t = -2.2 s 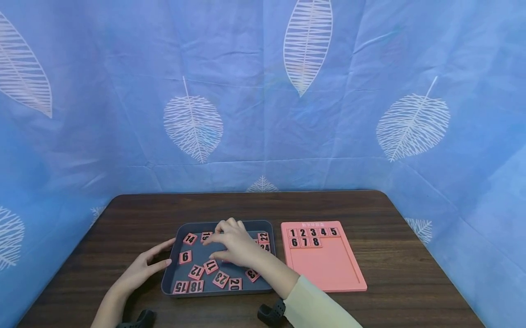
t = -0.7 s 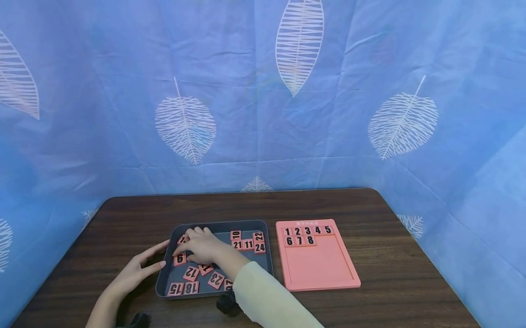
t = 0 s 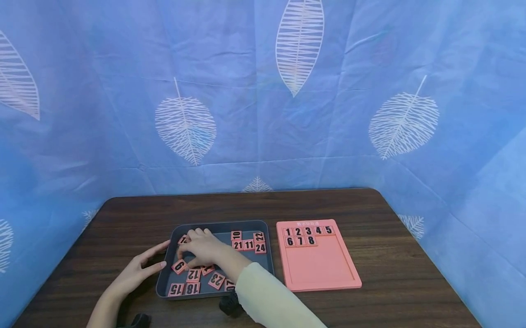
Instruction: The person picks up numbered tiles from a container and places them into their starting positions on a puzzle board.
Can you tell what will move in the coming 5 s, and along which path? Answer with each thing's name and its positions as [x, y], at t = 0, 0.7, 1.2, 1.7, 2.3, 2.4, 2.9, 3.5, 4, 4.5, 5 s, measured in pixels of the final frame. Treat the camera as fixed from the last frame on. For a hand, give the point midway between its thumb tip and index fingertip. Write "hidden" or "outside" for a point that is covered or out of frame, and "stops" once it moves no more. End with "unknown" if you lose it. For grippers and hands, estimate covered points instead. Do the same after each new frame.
pink number 9 tile: [179, 266] [195, 256] [216, 239] [244, 234] [289, 234] [296, 235] [322, 240] stops
right hand: [188, 265] [205, 257] [225, 243] [254, 239] [298, 240] [304, 242] [330, 246] [331, 246] [331, 245] [307, 236] [269, 231]

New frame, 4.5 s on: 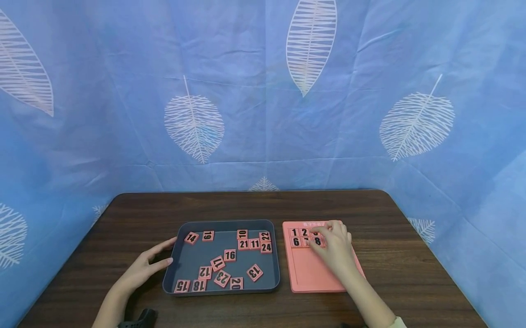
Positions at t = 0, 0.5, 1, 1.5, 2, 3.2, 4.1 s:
pink number 10 tile: [242, 233] [242, 233] [242, 233] [242, 233] [242, 237] [263, 227] [330, 237]
right hand: [315, 238] [276, 231] [255, 233] [250, 233] [251, 238] [272, 233] [338, 243]

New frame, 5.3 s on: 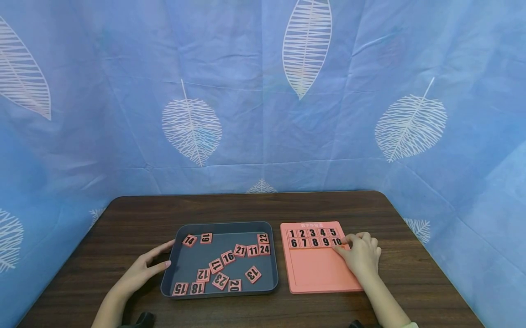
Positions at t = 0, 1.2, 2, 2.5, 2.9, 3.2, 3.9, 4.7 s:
pink number 11 tile: [252, 251] [252, 251] [253, 252] [256, 248] [273, 244] [288, 246] [297, 254] [295, 252]
right hand: [344, 245] [266, 246] [259, 253] [263, 251] [280, 247] [294, 250] [303, 255] [302, 253]

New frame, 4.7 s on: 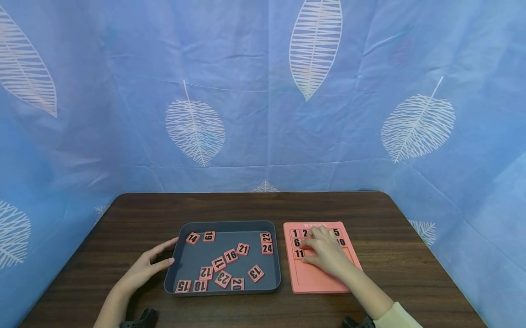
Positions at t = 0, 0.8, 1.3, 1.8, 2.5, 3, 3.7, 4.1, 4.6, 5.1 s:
pink number 12 tile: [206, 272] [206, 272] [206, 272] [206, 272] [206, 275] [210, 270] [247, 256] [274, 249] [304, 248] [314, 252]
right hand: [306, 255] [272, 257] [232, 273] [214, 277] [211, 277] [218, 272] [253, 261] [279, 256] [309, 254] [318, 258]

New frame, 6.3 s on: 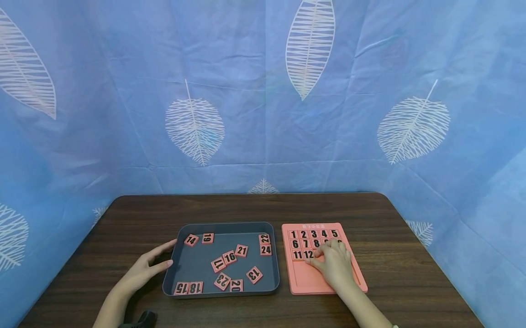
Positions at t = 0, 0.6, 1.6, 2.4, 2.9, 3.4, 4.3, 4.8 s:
pink number 13 tile: [254, 275] [254, 275] [254, 274] [255, 272] [264, 264] [282, 263] [326, 262] [327, 260]
right hand: [317, 261] [308, 255] [261, 274] [262, 277] [273, 268] [291, 265] [332, 259] [331, 257]

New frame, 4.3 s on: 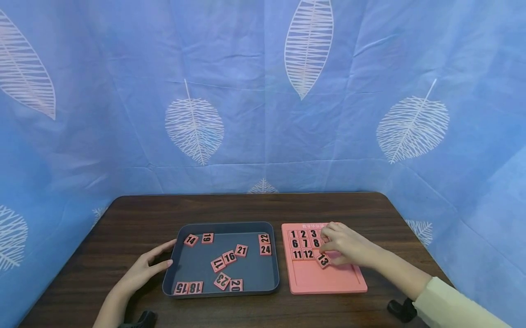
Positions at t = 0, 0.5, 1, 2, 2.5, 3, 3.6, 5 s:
right hand: [330, 258] [329, 255] [326, 253] [326, 256] [314, 254] [287, 254] [258, 260] [198, 239]

